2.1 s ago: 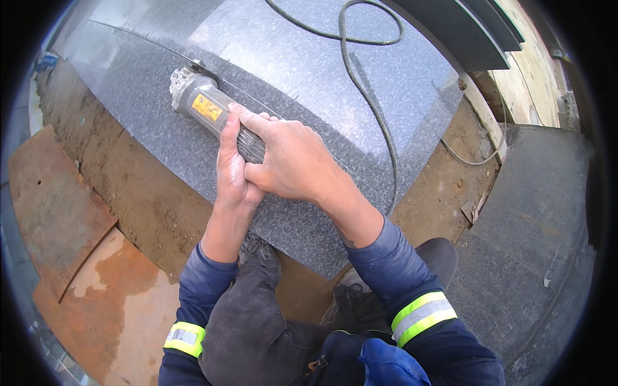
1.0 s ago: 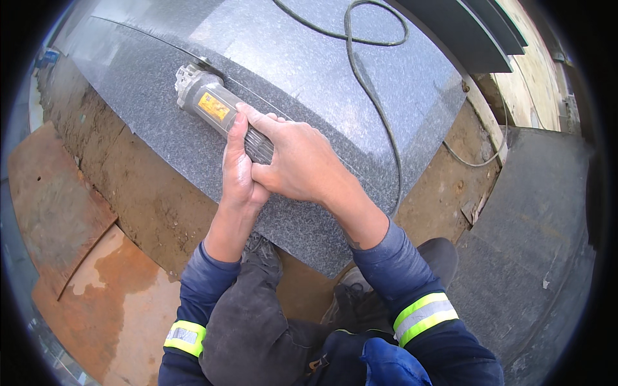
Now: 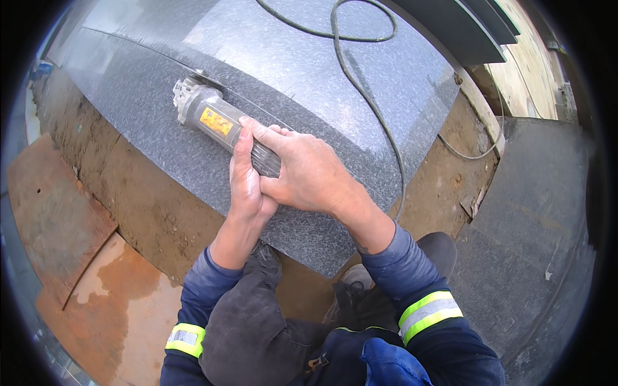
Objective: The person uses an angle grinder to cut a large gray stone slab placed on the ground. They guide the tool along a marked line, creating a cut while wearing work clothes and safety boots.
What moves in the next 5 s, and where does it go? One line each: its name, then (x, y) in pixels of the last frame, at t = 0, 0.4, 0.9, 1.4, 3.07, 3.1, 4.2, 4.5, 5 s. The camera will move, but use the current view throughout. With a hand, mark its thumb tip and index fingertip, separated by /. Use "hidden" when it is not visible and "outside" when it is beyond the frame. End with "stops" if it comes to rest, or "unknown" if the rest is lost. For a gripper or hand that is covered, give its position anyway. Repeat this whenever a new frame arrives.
gray angle grinder with yellow label: (222, 123) (225, 125) (216, 118) (203, 109) (231, 134) (229, 133) (201, 107) (205, 110) (229, 130)
left hand: (238, 129)/(265, 124) (241, 132)/(270, 127) (229, 125)/(255, 118) (214, 114)/(235, 105) (244, 141)/(269, 132) (243, 142)/(269, 132) (199, 98)/(223, 99) (206, 103)/(226, 104) (232, 124)/(255, 124)
right hand: (261, 176)/(248, 117) (265, 180)/(252, 121) (254, 171)/(242, 118) (242, 157)/(228, 108) (274, 187)/(258, 131) (273, 187)/(257, 131) (242, 154)/(227, 105) (248, 154)/(229, 108) (280, 181)/(258, 129)

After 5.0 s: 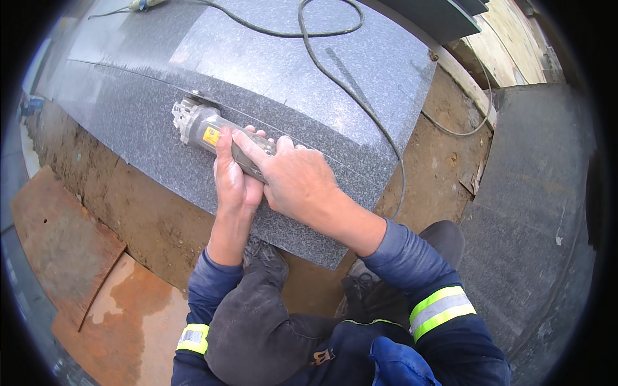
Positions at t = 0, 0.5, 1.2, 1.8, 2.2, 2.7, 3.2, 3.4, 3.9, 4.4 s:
gray angle grinder with yellow label: (217, 136) (223, 138) (204, 127) (214, 132) (232, 142) (216, 134) (207, 129) (218, 134) (237, 144) (226, 137)
left hand: (219, 130)/(242, 128) (224, 133)/(247, 131) (204, 121)/(227, 120) (216, 126)/(237, 125) (232, 136)/(253, 135) (216, 129)/(239, 127) (207, 123)/(229, 122) (217, 129)/(239, 128) (238, 140)/(261, 137) (205, 171)/(197, 163)
right hand: (271, 178)/(243, 131) (275, 179)/(244, 133) (251, 162)/(225, 120) (265, 171)/(234, 126) (287, 184)/(254, 137) (269, 171)/(237, 127) (257, 164)/(228, 121) (269, 174)/(239, 128) (292, 189)/(261, 139) (275, 180)/(241, 127)

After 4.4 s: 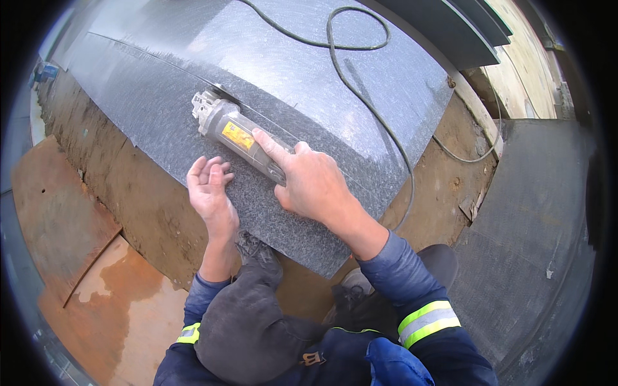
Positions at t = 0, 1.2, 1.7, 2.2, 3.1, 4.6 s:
gray angle grinder with yellow label: (241, 136) (249, 141) (236, 131) (261, 147) (217, 115) (245, 139)
left hand: (216, 167)/(207, 158) (208, 178)/(216, 180) (209, 177)/(219, 179) (210, 176)/(218, 181) (212, 177)/(220, 178) (206, 176)/(215, 176)
right hand: (284, 185)/(258, 129) (292, 191)/(266, 135) (279, 178)/(254, 123) (309, 198)/(280, 142) (260, 159)/(233, 109) (284, 187)/(260, 133)

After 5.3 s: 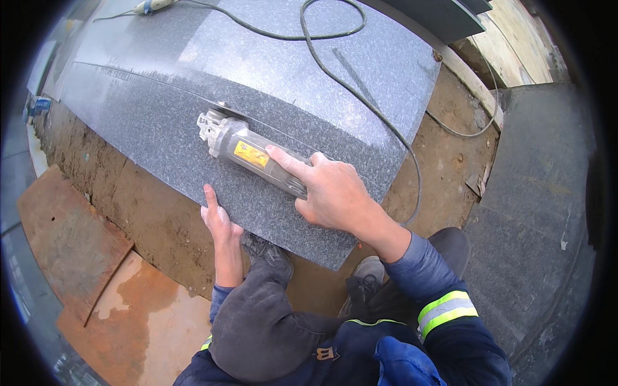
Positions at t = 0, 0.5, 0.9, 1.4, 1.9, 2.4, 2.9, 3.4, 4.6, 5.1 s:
gray angle grinder with yellow label: (256, 154) (236, 142) (260, 155) (246, 147) (254, 150) (259, 153) (243, 143) (248, 145) (260, 155) (253, 151)
right hand: (306, 199)/(271, 148) (283, 183)/(250, 136) (311, 201)/(275, 149) (296, 190)/(261, 139) (304, 197)/(269, 145) (309, 198)/(274, 145) (290, 185)/(258, 134) (297, 190)/(262, 138) (311, 203)/(275, 149) (302, 196)/(268, 144)

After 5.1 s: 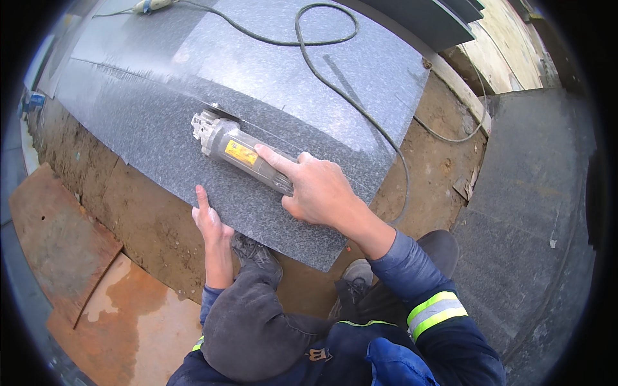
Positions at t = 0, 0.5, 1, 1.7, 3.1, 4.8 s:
gray angle grinder with yellow label: (245, 152) (259, 160) (253, 155) (263, 165) (255, 153) (263, 166)
right hand: (292, 197)/(260, 145) (309, 206)/(274, 153) (301, 202)/(268, 149) (313, 212)/(278, 161) (305, 196)/(270, 148) (312, 212)/(278, 161)

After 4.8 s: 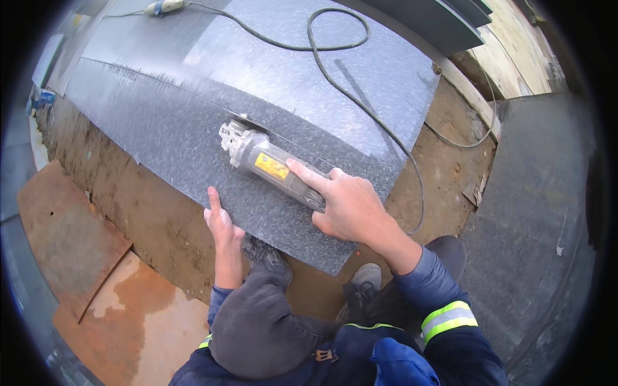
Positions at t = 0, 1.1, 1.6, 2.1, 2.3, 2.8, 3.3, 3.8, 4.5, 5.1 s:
gray angle grinder with yellow label: (276, 167) (287, 170) (275, 163) (281, 167) (273, 160) (292, 175) (293, 173) (282, 163) (293, 168) (308, 179)
right hand: (324, 213)/(291, 162) (336, 219)/(303, 165) (322, 210)/(289, 159) (330, 213)/(298, 164) (320, 206)/(287, 156) (338, 221)/(308, 171) (342, 222)/(310, 170) (329, 207)/(297, 158) (339, 214)/(308, 163) (353, 226)/(324, 174)

